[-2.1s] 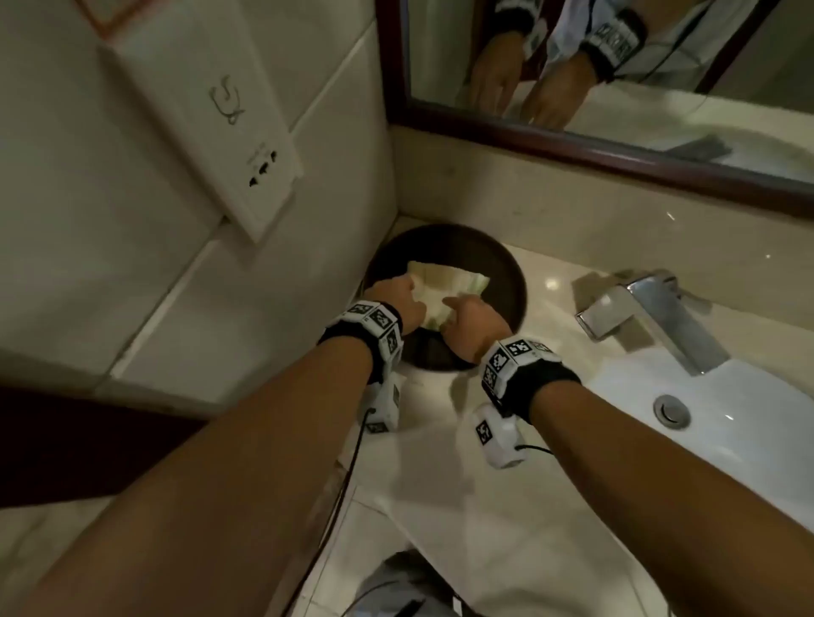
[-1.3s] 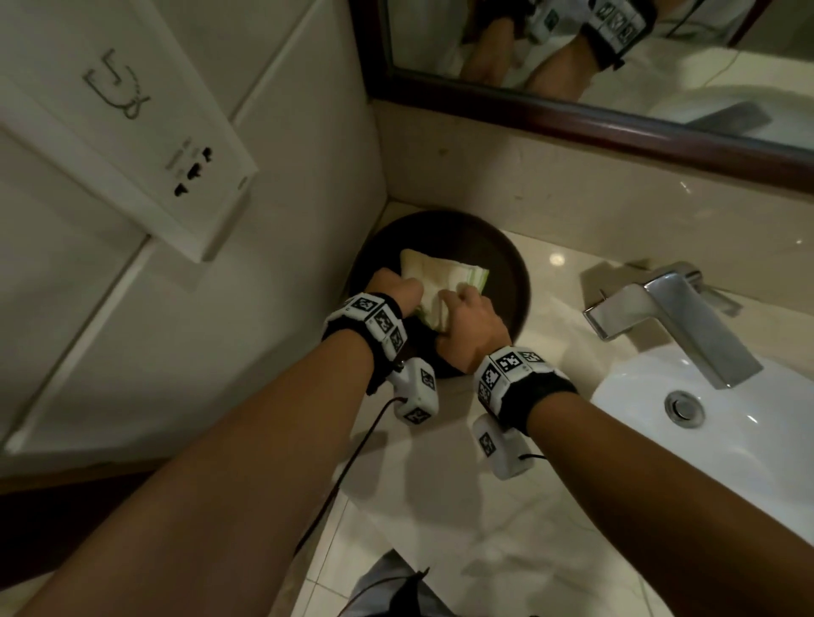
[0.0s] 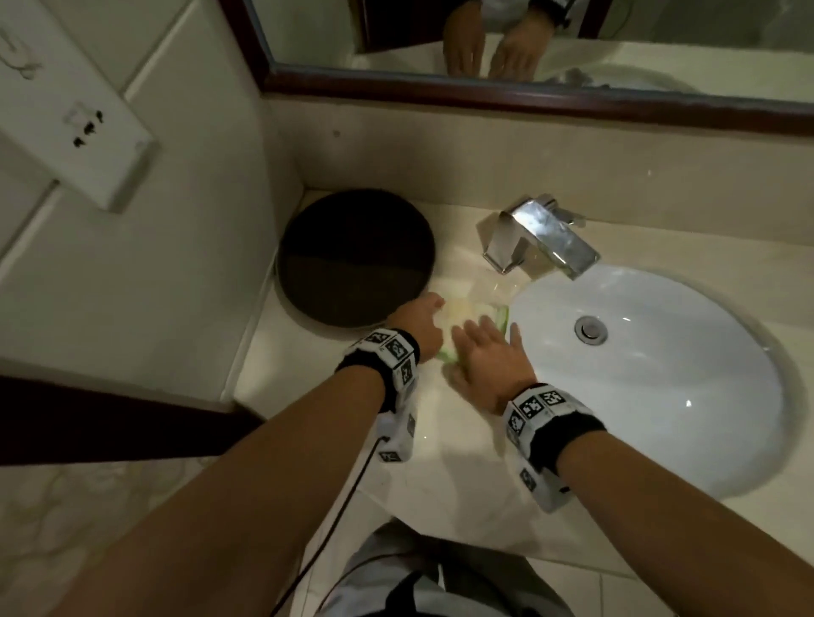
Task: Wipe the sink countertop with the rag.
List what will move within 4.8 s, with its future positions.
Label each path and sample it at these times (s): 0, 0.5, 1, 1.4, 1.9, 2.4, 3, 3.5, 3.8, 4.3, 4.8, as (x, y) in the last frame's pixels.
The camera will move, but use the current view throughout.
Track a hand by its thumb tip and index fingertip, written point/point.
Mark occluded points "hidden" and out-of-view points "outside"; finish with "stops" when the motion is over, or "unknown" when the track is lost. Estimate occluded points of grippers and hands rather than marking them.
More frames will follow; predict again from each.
pale yellow rag with green trim: (472, 326) (462, 327) (455, 332) (452, 383) (473, 322) (449, 394) (440, 368) (313, 381) (279, 374) (362, 441) (386, 441)
left hand: (438, 331)/(442, 301) (413, 349)/(415, 325) (385, 380)/(370, 348) (387, 393)/(369, 352) (384, 396)/(364, 351) (385, 401)/(365, 354) (324, 428)/(333, 396) (258, 475)/(271, 440) (223, 495)/(235, 466) (280, 457)/(290, 433) (326, 455)/(336, 417)
right hand: (451, 364)/(457, 332) (435, 346)/(436, 308) (435, 348)/(436, 310) (428, 408)/(427, 362) (449, 338)/(459, 298) (416, 416)/(431, 368) (407, 386)/(430, 344) (276, 403)/(297, 357) (241, 397)/(261, 351) (329, 466)/(344, 413) (347, 457)/(374, 408)

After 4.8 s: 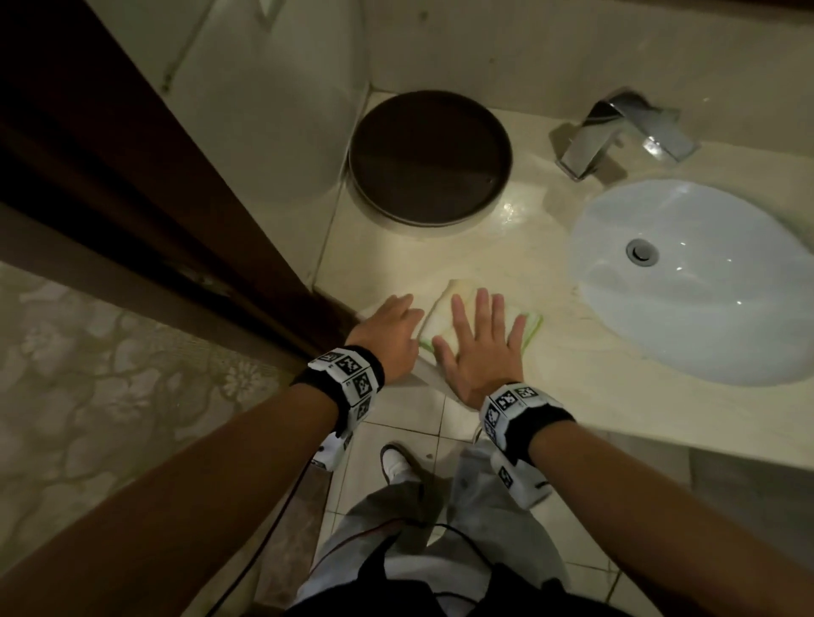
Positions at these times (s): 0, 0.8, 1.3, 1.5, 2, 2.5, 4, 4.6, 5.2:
pale yellow rag with green trim: (476, 326) (546, 336) (552, 313) (526, 340) (535, 254) (544, 212) (424, 287) (462, 281) (540, 277)
left hand: (416, 339)/(420, 308) (472, 354)/(471, 299) (474, 352)/(472, 296) (471, 353)/(472, 298) (470, 347)/(470, 297) (468, 347)/(470, 297) (383, 320)/(389, 311) (406, 320)/(405, 303) (494, 340)/(475, 285)
right hand: (440, 338)/(459, 298) (511, 350)/(525, 309) (515, 325)/(536, 288) (487, 356)/(508, 317) (501, 263)/(521, 230) (508, 222)/(527, 193) (383, 310)/(392, 265) (430, 302)/(432, 259) (509, 293)/(513, 253)

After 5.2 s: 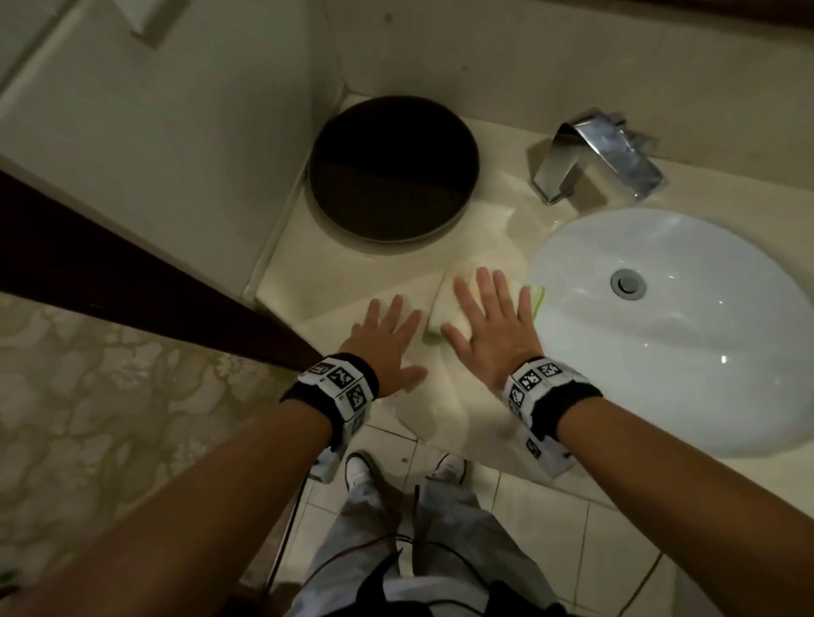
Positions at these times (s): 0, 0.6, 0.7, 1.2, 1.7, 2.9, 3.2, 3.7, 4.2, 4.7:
pale yellow rag with green trim: (485, 308) (492, 260) (492, 282) (464, 391) (497, 434) (516, 382) (518, 379) (492, 439) (492, 394) (487, 311)
left hand: (426, 370)/(417, 309) (419, 374)/(417, 309) (417, 371)/(417, 308) (424, 361)/(415, 315) (417, 394)/(414, 315) stops
right hand: (447, 323)/(461, 279) (454, 275)/(470, 236) (453, 297)/(470, 256) (420, 404)/(441, 356) (457, 444)/(484, 397) (468, 374)/(509, 344) (467, 375)/(511, 343) (443, 439)/(486, 399) (444, 388)/(486, 354) (445, 310)/(480, 277)

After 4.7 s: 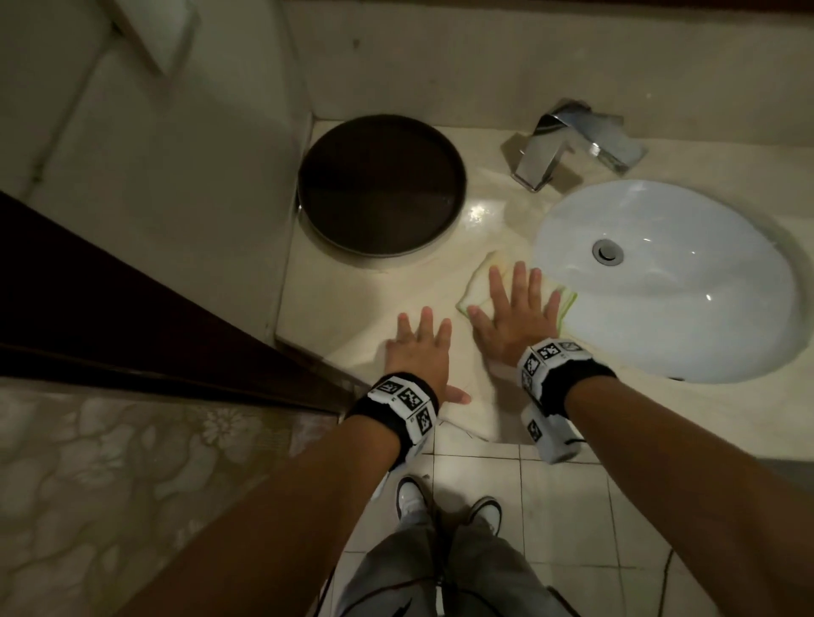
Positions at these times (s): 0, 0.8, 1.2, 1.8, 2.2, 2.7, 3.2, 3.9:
pale yellow rag with green trim: (514, 299) (516, 296) (552, 395) (688, 413) (737, 420) (664, 406) (812, 417) (748, 423)
left hand: (469, 395)/(445, 315) (468, 398)/(446, 316) (470, 398)/(447, 317) (603, 420)/(591, 354) (609, 444)/(596, 360) (610, 442)/(593, 359) (610, 444)/(594, 359) (701, 426)/(700, 371)
right hand: (475, 306)/(497, 269) (478, 308)/(495, 271) (509, 413)/(523, 365) (645, 429)/(653, 381) (683, 423)/(704, 384) (623, 428)/(630, 381) (756, 424)/(770, 382) (702, 436)/(714, 392)

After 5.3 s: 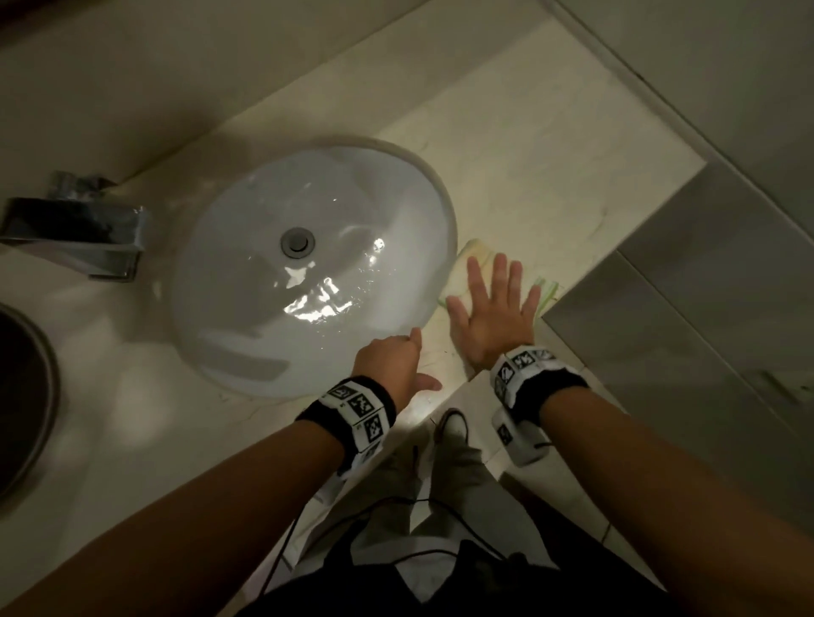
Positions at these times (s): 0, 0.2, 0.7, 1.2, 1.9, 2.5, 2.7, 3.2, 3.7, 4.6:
pale yellow rag with green trim: (496, 286) (505, 264) (514, 308) (581, 249) (553, 271) (637, 204) (636, 204) (592, 243) (639, 189) (643, 185)
left hand: (441, 377)/(414, 322) (442, 379)/(414, 323) (447, 370)/(443, 310) (497, 325)/(494, 279) (497, 313)/(489, 287) (540, 293)/(524, 244) stops
right hand: (454, 297)/(476, 261) (462, 271)/(486, 238) (477, 327)/(487, 285) (541, 263)/(553, 226) (516, 295)/(520, 255) (601, 213)/(613, 182) (600, 215)/(612, 184) (557, 262)/(569, 225) (604, 201)/(621, 174) (614, 199)/(624, 171)

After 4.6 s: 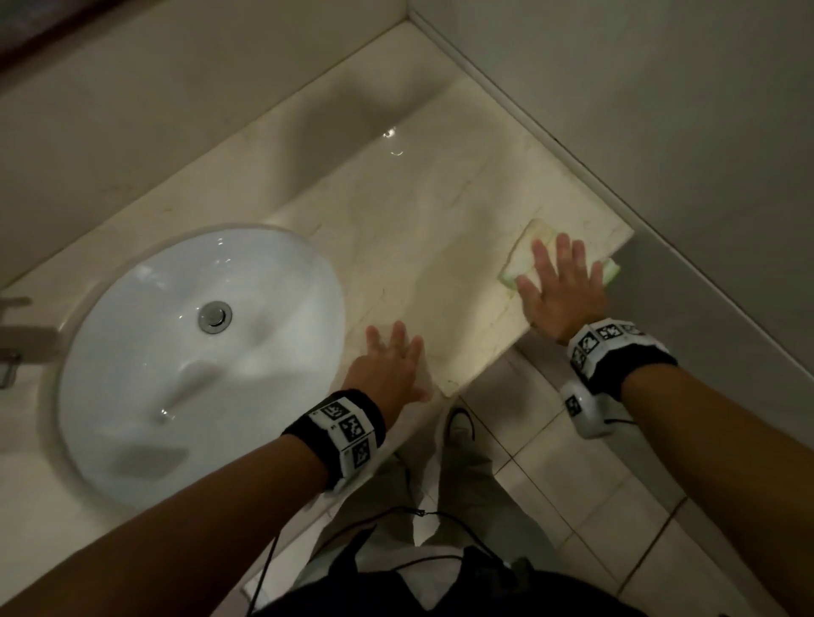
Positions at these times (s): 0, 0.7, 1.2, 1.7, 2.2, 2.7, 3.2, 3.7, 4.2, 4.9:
pale yellow rag with green trim: (556, 262) (502, 297) (558, 242) (501, 271) (484, 278) (534, 226) (475, 304) (461, 273) (414, 344) (385, 295)
left hand: (428, 394)/(417, 332) (429, 392)/(417, 332) (430, 393)/(416, 333) (429, 393)/(415, 330) (432, 392)/(417, 330) (428, 390)/(417, 330) (429, 388)/(420, 328) (377, 389)/(382, 351) (358, 437)/(329, 375) (356, 434)/(328, 369)
right hand: (523, 279)/(539, 244) (468, 325)/(473, 282) (523, 259)/(525, 221) (461, 301)/(467, 260) (449, 318)/(440, 273) (493, 245)/(505, 206) (439, 336)/(442, 294) (420, 286)/(435, 245) (373, 367)/(386, 317) (344, 315)/(360, 271)

